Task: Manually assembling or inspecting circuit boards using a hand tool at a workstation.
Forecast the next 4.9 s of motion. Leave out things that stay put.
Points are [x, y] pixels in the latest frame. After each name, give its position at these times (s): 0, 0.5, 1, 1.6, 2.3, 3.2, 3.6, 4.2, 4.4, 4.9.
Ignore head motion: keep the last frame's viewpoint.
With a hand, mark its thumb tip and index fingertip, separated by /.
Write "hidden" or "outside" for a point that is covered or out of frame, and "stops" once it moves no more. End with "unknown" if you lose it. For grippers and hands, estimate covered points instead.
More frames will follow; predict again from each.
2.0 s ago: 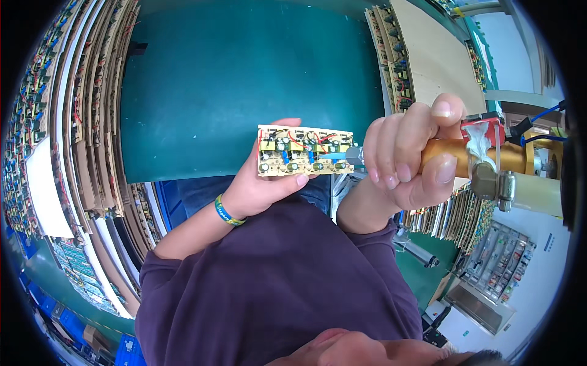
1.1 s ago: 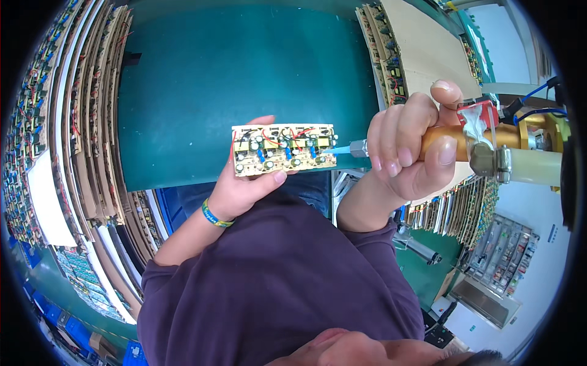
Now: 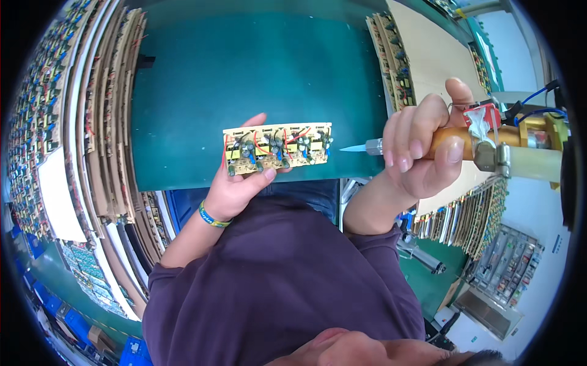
yellow circuit board strip: [277, 148] [234, 133] [114, 227] [61, 186] [55, 186] [49, 197] [49, 205] [49, 197] [47, 190] [49, 188]
gold glue dispenser gun with blue nozzle: [454, 144] [434, 103] [436, 103] [439, 90] [442, 97] [439, 103] [439, 102] [428, 80] [421, 69] [419, 68]
left hand: [275, 170]/[261, 118] [230, 162]/[213, 121] [100, 254]/[76, 199] [39, 193]/[39, 177] [63, 191]/[40, 180] [52, 193]/[35, 184] [56, 213]/[35, 207] [59, 205]/[33, 198] [60, 203]/[34, 191] [59, 197]/[35, 189]
right hand: [465, 150]/[451, 68] [443, 97]/[434, 50] [436, 89]/[435, 57] [430, 75]/[435, 51] [435, 86]/[432, 56] [442, 104]/[435, 72] [443, 103]/[432, 68] [419, 68]/[419, 45] [414, 60]/[412, 39] [411, 58]/[407, 35]

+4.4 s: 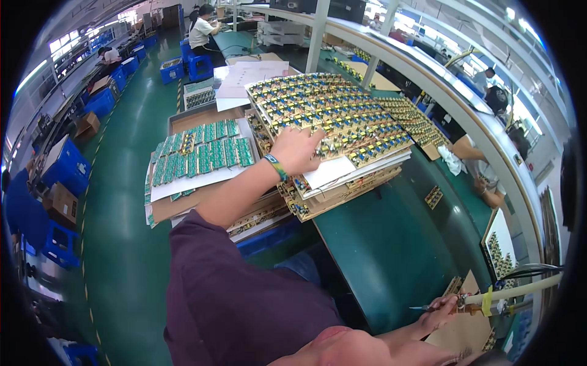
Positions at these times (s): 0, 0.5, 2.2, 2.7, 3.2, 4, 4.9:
yellow circuit board strip: [434, 197] [434, 197] [434, 194] hidden hidden [394, 265] [400, 255]
gold glue dispenser gun with blue nozzle: [456, 305] [455, 303] [446, 273] [459, 277] [453, 283] [451, 306] [453, 306]
left hand: [317, 160]/[322, 135] [318, 157]/[319, 133] [427, 200]/[425, 195] [440, 219]/[441, 214] [446, 235]/[447, 238] [381, 259]/[387, 248] [383, 248]/[391, 243]
right hand: [456, 297]/[463, 290] [456, 295]/[463, 287] [431, 271]/[444, 265] [445, 277]/[455, 276] [443, 281]/[455, 280] [443, 294]/[452, 290] [450, 296]/[455, 290]

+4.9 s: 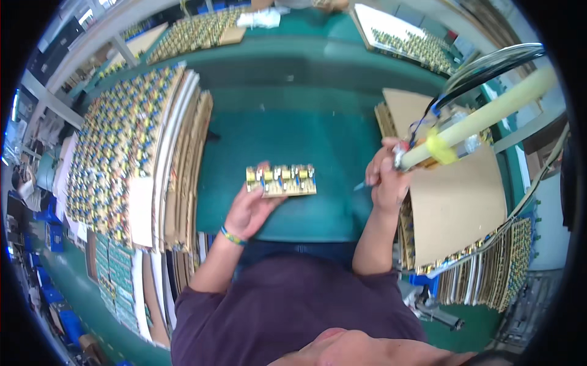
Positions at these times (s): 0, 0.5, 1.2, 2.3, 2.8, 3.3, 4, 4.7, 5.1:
yellow circuit board strip: [281, 180] [296, 204] hidden hidden [299, 219] [302, 222] [303, 225] [307, 224] [309, 226]
gold glue dispenser gun with blue nozzle: [404, 160] [392, 188] [372, 198] [388, 192] [382, 193] [382, 192] [378, 196] [374, 200] [374, 202]
left hand: [262, 186]/[269, 163] [291, 219]/[288, 184] unknown
right hand: [386, 155]/[387, 138] [398, 186]/[381, 142] [377, 205]/[363, 165] [396, 193]/[382, 146] [390, 199]/[376, 152] [391, 196]/[376, 144] [384, 204]/[371, 153] [381, 209]/[367, 154] [381, 216]/[368, 157]

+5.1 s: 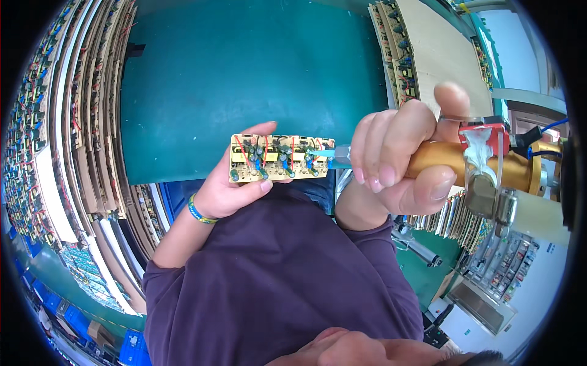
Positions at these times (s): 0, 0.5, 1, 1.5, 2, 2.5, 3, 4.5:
yellow circuit board strip: [281, 158] [282, 161] [282, 161] [283, 155] [286, 156] [290, 161] [293, 164] [295, 169]
gold glue dispenser gun with blue nozzle: [445, 162] [442, 162] [442, 162] [438, 171] [439, 174] [444, 164] [439, 167] [438, 175]
left hand: [272, 183]/[271, 126] [272, 185]/[276, 132] [273, 185]/[276, 131] [278, 178]/[274, 121] [279, 181]/[277, 124] [285, 187]/[284, 130] [288, 191]/[287, 134] [288, 192]/[296, 143]
right hand: [455, 192]/[438, 67] [452, 187]/[432, 77] [456, 193]/[432, 64] [451, 202]/[429, 77] [446, 211]/[432, 113] [465, 197]/[447, 54] [454, 196]/[431, 74] [452, 207]/[428, 97]

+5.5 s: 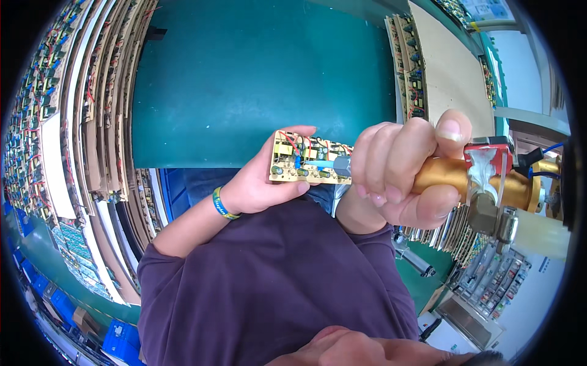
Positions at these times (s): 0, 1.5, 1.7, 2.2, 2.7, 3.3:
gold glue dispenser gun with blue nozzle: [448, 178] [451, 170] [448, 170] [445, 187] [446, 190] [463, 174]
left hand: [308, 185]/[311, 128] [311, 192]/[318, 140] [311, 192]/[318, 140] [317, 189]/[320, 136] [317, 191]/[320, 138] [307, 181]/[314, 134]
right hand: [457, 217]/[453, 117] [464, 203]/[452, 79] [461, 203]/[447, 75] [457, 224]/[452, 97] [456, 228]/[454, 113] [483, 205]/[468, 70]

